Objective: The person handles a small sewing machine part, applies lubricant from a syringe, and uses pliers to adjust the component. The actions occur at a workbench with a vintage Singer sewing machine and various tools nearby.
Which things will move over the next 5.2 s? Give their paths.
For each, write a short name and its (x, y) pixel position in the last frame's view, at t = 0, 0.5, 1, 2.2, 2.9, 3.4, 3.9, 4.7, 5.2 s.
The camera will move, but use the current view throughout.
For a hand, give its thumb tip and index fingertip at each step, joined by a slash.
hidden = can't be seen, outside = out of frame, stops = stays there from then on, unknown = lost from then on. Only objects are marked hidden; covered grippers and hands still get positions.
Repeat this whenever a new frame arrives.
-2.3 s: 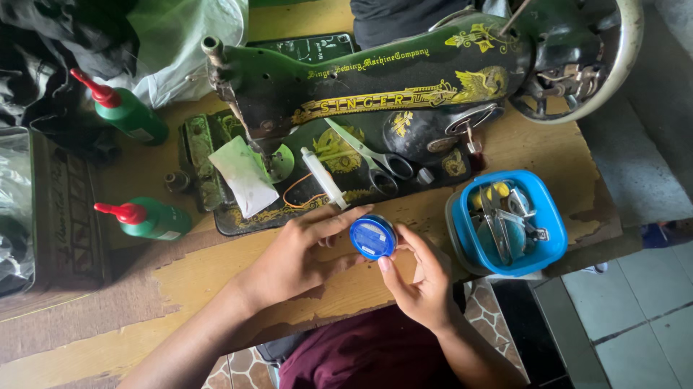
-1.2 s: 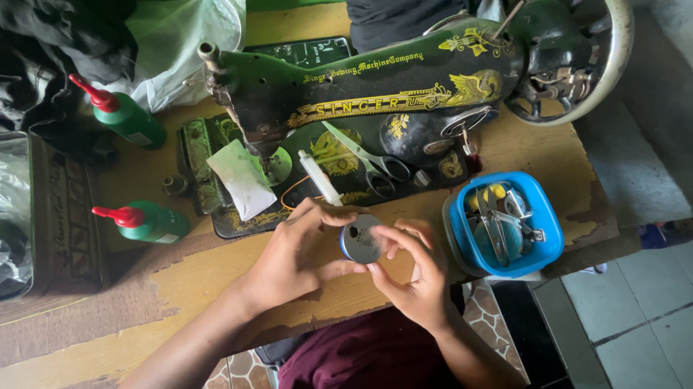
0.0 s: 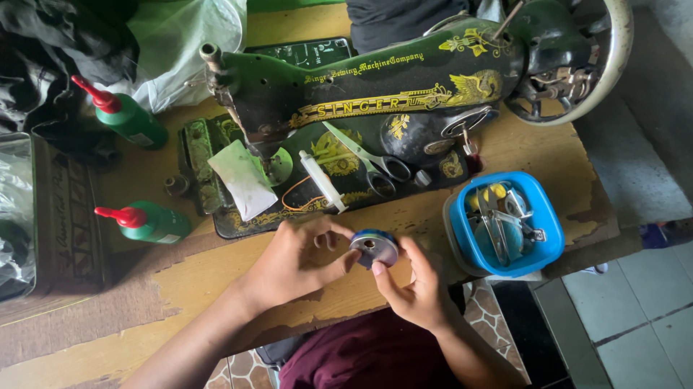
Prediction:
round blue and silver tin: (375, 249) (371, 260) (374, 261) (373, 268) (376, 273) (376, 265) (370, 254) (374, 258) (373, 266)
left hand: (351, 262)/(353, 239) (353, 271)/(345, 251) (357, 271)/(353, 255) (362, 277)/(357, 254) (364, 284)/(353, 263) (363, 276)/(356, 257) (355, 260)/(350, 241) (360, 266)/(355, 246) (361, 270)/(363, 252)
right hand: (376, 266)/(382, 248) (375, 270)/(390, 269) (378, 270)/(391, 266) (375, 276)/(387, 277) (379, 276)/(397, 281) (376, 271)/(395, 277) (370, 269)/(385, 271) (383, 265)/(388, 267) (385, 267)/(394, 269)

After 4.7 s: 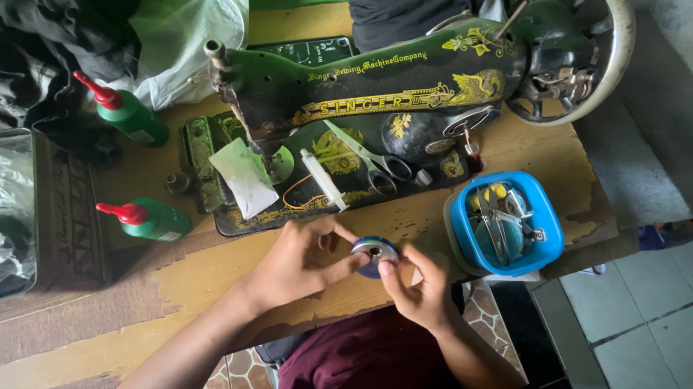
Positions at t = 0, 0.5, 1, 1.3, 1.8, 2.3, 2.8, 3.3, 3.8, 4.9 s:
round blue and silver tin: (375, 256) (374, 264) (373, 268) (372, 270) (364, 261) (364, 249) (364, 235) (364, 245) (366, 250) (372, 247)
left hand: (361, 264)/(356, 245) (362, 268)/(364, 251) (363, 272)/(366, 255) (364, 276)/(364, 260) (360, 255)/(361, 234) (360, 270)/(367, 227) (357, 267)/(358, 209) (362, 281)/(360, 219) (364, 276)/(362, 225) (357, 267)/(361, 229)
right hand: (384, 264)/(389, 266) (386, 266)/(395, 268) (382, 272)/(396, 276) (380, 273)/(398, 278) (372, 274)/(391, 278) (367, 273)/(379, 268) (376, 263)/(387, 219) (368, 273)/(380, 235) (377, 273)/(385, 269) (381, 260)/(383, 237)

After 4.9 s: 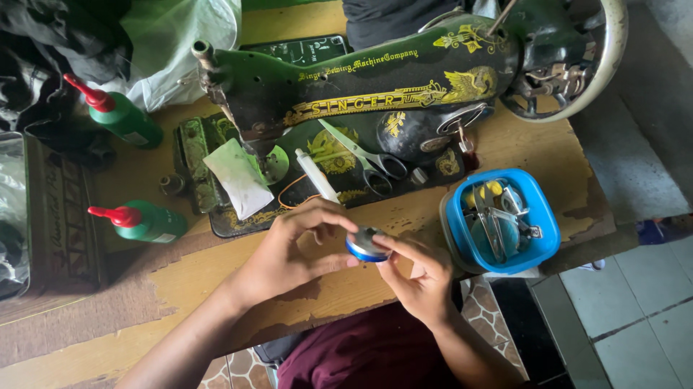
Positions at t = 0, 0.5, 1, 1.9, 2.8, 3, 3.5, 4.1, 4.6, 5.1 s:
round blue and silver tin: (369, 245) (366, 237) (369, 232) (366, 225) (359, 225) stops
small flat metal sewing machine part: (504, 214) (504, 214) (504, 214) (504, 214) hidden hidden hidden (378, 256) (365, 269) (358, 265)
left hand: (354, 265)/(357, 227) (348, 266)/(354, 211) (344, 266)/(352, 219) (347, 255)/(354, 220) (419, 265)/(429, 242) (449, 253)/(469, 224) (411, 237)/(421, 218) (361, 268)/(375, 251) (343, 283)/(349, 272) (340, 270)/(352, 256)
right hand: (379, 258)/(381, 235) (369, 263)/(381, 215) (371, 255)/(379, 212) (368, 248)/(378, 205) (508, 228)/(514, 213) (491, 222)/(493, 207) (491, 210)/(497, 205) (388, 267)/(393, 258) (372, 270)/(382, 249) (371, 272)/(379, 263)

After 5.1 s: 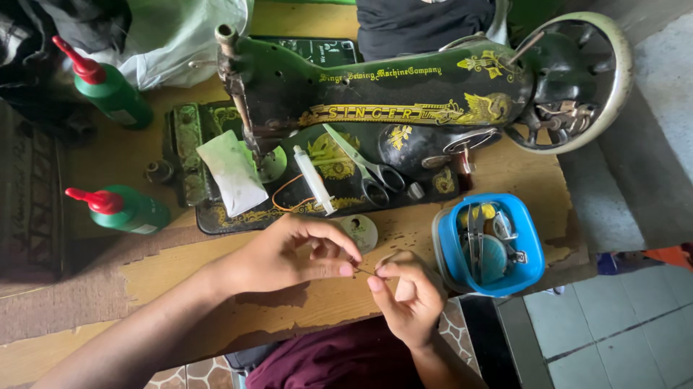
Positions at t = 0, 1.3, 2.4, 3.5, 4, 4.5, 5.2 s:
small flat metal sewing machine part: (365, 271) (367, 272) (367, 285) (365, 265) (363, 262) (360, 260) (352, 264)
left hand: (347, 276)/(359, 262) (344, 282)/(351, 273) (347, 291)/(348, 284) (347, 251)/(355, 249) (347, 254)/(359, 240) (344, 251)/(360, 237) (344, 249)/(359, 237)
right hand: (372, 279)/(382, 270) (382, 270)/(377, 263) (377, 274)/(378, 267) (386, 272)/(389, 267) (380, 273)/(386, 268) (375, 275)/(379, 269) (350, 288)/(364, 272)

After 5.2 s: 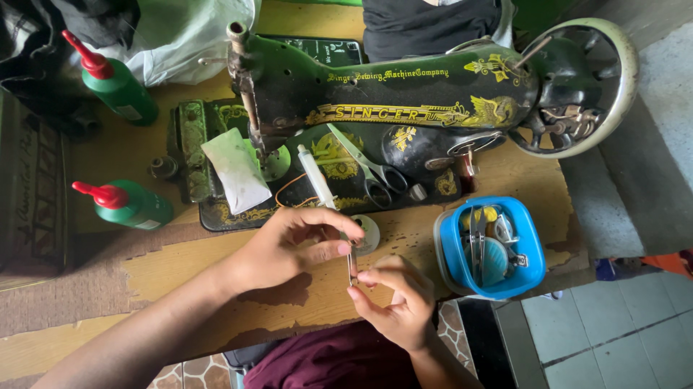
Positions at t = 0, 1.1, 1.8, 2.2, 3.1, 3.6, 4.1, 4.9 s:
small flat metal sewing machine part: (353, 265) (364, 290) (359, 274) (363, 274) (365, 269) (367, 269) (373, 264) (357, 278)
left hand: (346, 250)/(360, 238) (347, 310)/(344, 287) (352, 310)/(333, 296) (352, 287)/(359, 285) (353, 284)/(355, 269) (354, 284)/(362, 266) (357, 269)/(368, 249) (349, 263)/(354, 252)
right hand: (350, 289)/(365, 273) (391, 278)/(389, 273) (366, 281)/(368, 261) (366, 279)/(369, 266) (365, 276)/(371, 278) (369, 276)/(369, 276) (372, 276)/(377, 282) (349, 306)/(365, 305)

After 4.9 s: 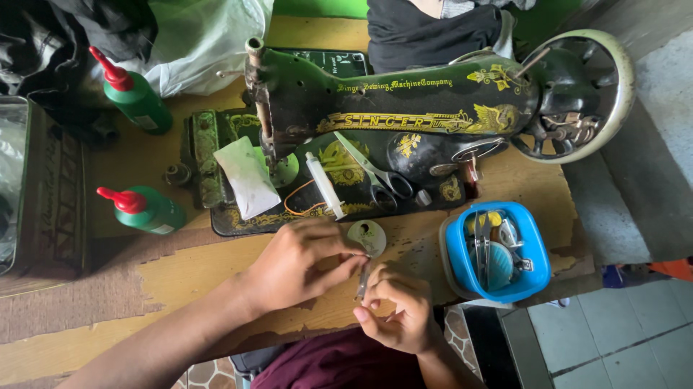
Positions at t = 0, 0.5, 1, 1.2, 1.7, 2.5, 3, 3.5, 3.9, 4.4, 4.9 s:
small flat metal sewing machine part: (363, 280) (357, 270) (359, 272) (363, 269) (375, 262) (376, 264) (375, 259) (372, 255) (371, 257) stops
right hand: (355, 307)/(370, 306) (356, 298)/(368, 299) (354, 298)/(363, 274) (358, 296)/(371, 266) (392, 275)/(391, 264) (391, 273)/(391, 262) (396, 273)/(399, 262) (384, 273)/(388, 260) (383, 274)/(387, 263) (380, 275)/(385, 263) (367, 280)/(373, 262)

